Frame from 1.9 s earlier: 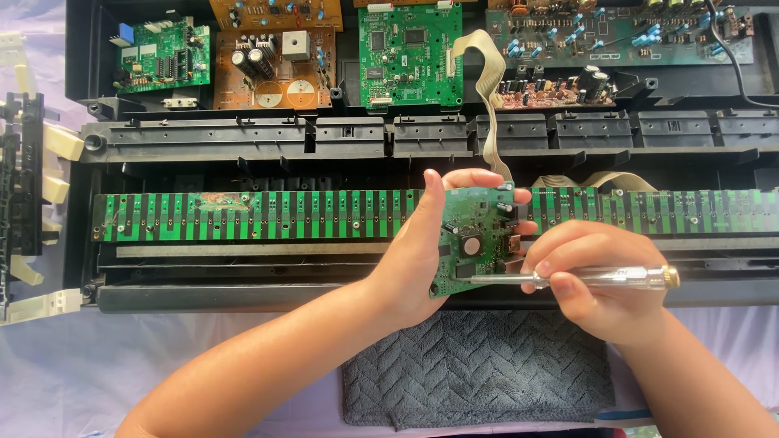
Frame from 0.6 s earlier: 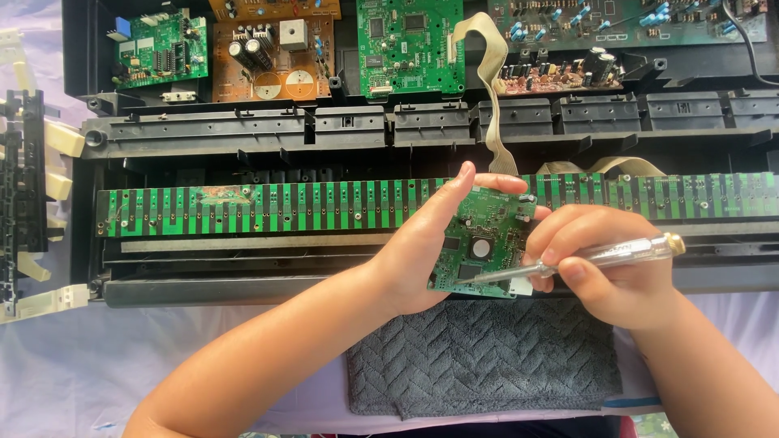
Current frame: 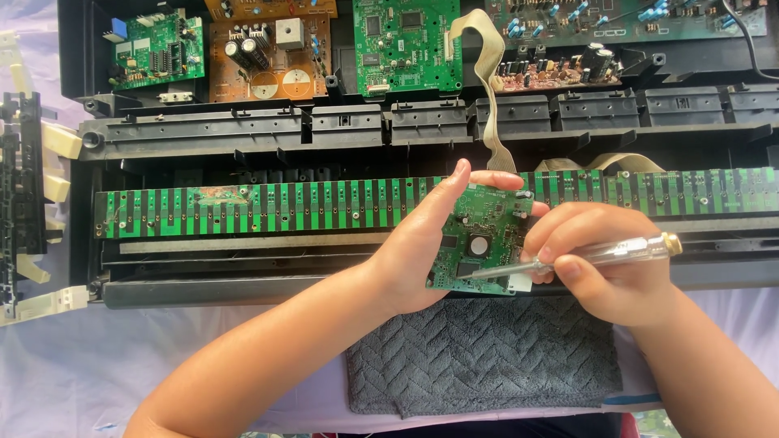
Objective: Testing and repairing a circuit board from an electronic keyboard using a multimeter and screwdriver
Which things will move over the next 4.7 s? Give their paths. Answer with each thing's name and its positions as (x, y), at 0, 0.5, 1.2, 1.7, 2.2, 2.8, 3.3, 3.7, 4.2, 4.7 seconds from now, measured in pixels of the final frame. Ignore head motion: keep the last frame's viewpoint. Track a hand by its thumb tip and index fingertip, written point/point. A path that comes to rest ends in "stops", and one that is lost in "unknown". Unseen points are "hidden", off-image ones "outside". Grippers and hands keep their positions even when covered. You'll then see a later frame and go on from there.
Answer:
clear tester screwdriver with gold cap: (570, 260) (571, 257) (566, 268) (574, 260) (571, 261) (580, 260) (583, 255) (587, 254) (585, 250) (579, 247)
right hand: (554, 268)/(550, 261) (552, 267)/(550, 260) (550, 274)/(550, 269) (556, 270)/(554, 265) (553, 267)/(551, 263) (569, 258)/(563, 261) (568, 262)/(562, 257) (570, 261)/(568, 249) (566, 245)/(571, 245) (562, 241)/(563, 242)

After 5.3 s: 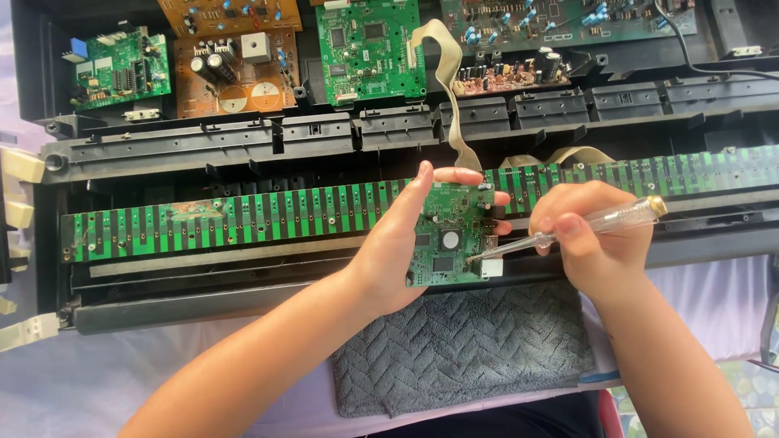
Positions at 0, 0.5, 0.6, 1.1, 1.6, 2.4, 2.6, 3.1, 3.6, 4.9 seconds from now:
small green circuit board with ports: (452, 235) (453, 228) (451, 224) (449, 225) (454, 227) (456, 222) (450, 218) stops
clear tester screwdriver with gold cap: (566, 232) (565, 230) (558, 237) (560, 238) (572, 228) (571, 296) (560, 305) (551, 296) (588, 253) (582, 185)
right hand: (555, 221)/(556, 225) (552, 228)/(562, 209) (542, 238)/(546, 224) (547, 240)/(546, 236) (563, 223)/(563, 220) (543, 280)/(556, 275) (534, 299)/(546, 288) (540, 310)/(560, 286) (569, 249)/(571, 234) (559, 182)/(557, 178)

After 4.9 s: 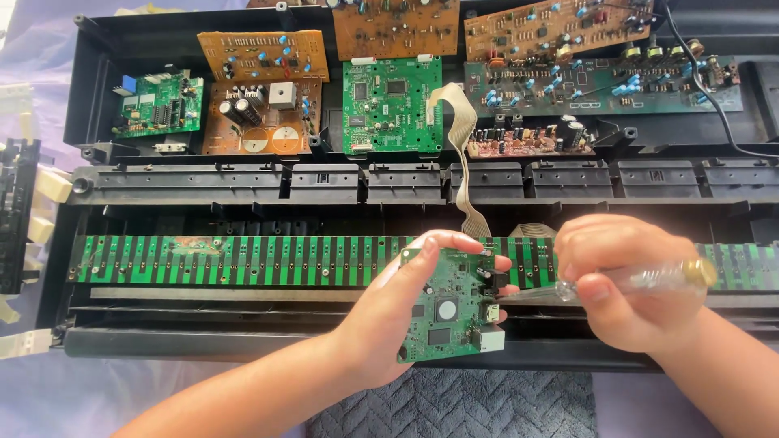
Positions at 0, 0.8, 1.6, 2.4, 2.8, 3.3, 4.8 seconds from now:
clear tester screwdriver with gold cap: (599, 287) (599, 341) (586, 344) (598, 340) (602, 339) (605, 333) (569, 307)
left hand: (437, 242)/(473, 250) (419, 231)/(469, 242) (413, 233)/(466, 244) stops
right hand: (573, 280)/(571, 275) (580, 381)/(580, 321) (574, 360)/(575, 327) (588, 357)/(590, 320) (604, 364)/(592, 311) (597, 354)/(586, 308) (562, 317)/(560, 291)

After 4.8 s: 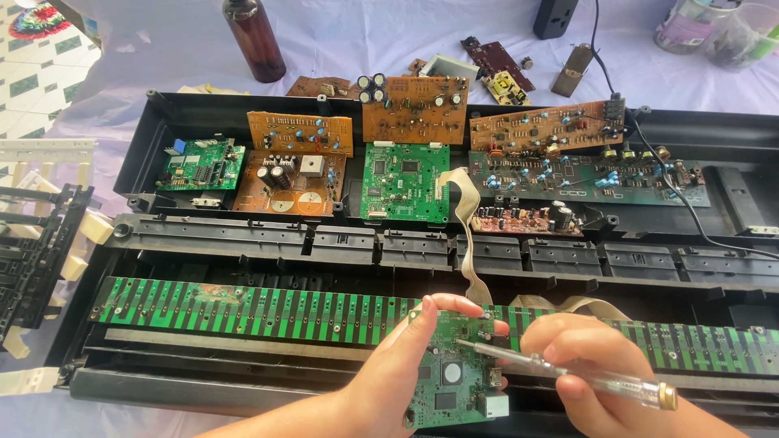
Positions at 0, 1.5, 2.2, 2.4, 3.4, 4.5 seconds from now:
clear tester screwdriver with gold cap: (564, 371) (554, 382) (555, 385) (565, 391) (576, 388) (599, 356)
left hand: (427, 300)/(474, 312) (426, 304)/(473, 314) (421, 302)/(471, 314) (419, 302)/(470, 313) (422, 308)/(466, 313) (434, 319)/(473, 324)
right hand: (557, 380)/(555, 355) (535, 383)/(551, 382) (542, 383)/(558, 393) (547, 385)/(562, 392) (571, 384)/(569, 376) (603, 333)/(591, 347)

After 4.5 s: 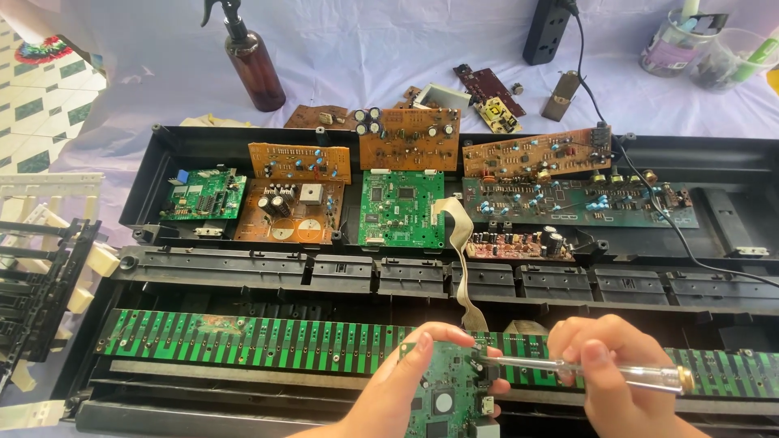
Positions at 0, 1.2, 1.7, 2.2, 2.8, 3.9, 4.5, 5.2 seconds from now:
small green circuit board with ports: (446, 397) (446, 390) (447, 381) (444, 376) stops
clear tester screwdriver with gold cap: (584, 370) (602, 359) (577, 400) (585, 384) (580, 387) (580, 392) (573, 405) (572, 416)
left hand: (426, 336)/(464, 341) (419, 321)/(478, 321) (405, 313)/(468, 309) (403, 313)/(463, 304) (406, 319)/(462, 305) (447, 341)/(474, 309) stops
right hand: (587, 348)/(576, 361) (595, 337)/(584, 350) (578, 387)/(566, 385) (577, 367)/(568, 375) (570, 367)/(565, 378) (566, 369)/(566, 389) (556, 391)/(555, 396) (553, 405)/(554, 408)

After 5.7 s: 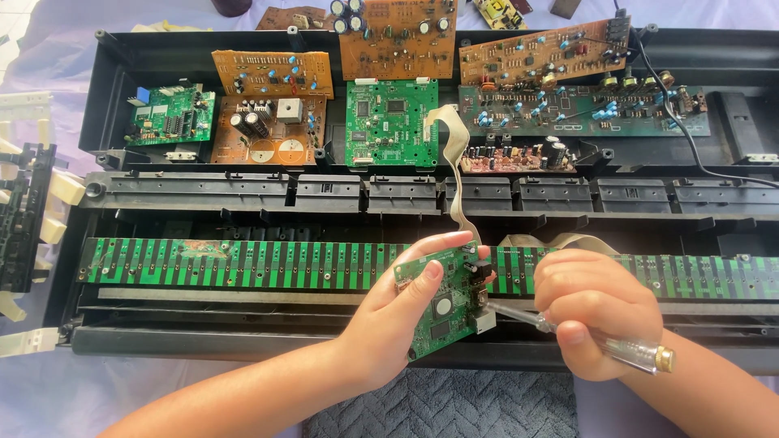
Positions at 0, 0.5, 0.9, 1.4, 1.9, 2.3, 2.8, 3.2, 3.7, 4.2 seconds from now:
small green circuit board with ports: (444, 299) (443, 300) (443, 299) (442, 299) (436, 294) (435, 292) (435, 289) (425, 278) (420, 271) (423, 272)
clear tester screwdriver with gold cap: (572, 333) (572, 332) (573, 326) (570, 333) (579, 330) (592, 309) (602, 301) (588, 310) (602, 288) (542, 358)
left hand: (440, 268)/(471, 236) (439, 268)/(471, 237) (437, 266)/(468, 236) (432, 264)/(465, 235) (409, 247)/(452, 227) (406, 242)/(450, 225) (397, 239)/(445, 224) (377, 229)/(427, 213) (369, 229)/(413, 210) (383, 238)/(417, 214)
right hand: (556, 323)/(554, 327) (550, 317)/(556, 328) (551, 306)/(557, 323) (550, 322)/(553, 328) (557, 321)/(557, 319) (594, 290)/(573, 300) (602, 280)/(584, 298) (587, 295)/(576, 306) (633, 276)/(605, 275) (522, 370)/(527, 355)

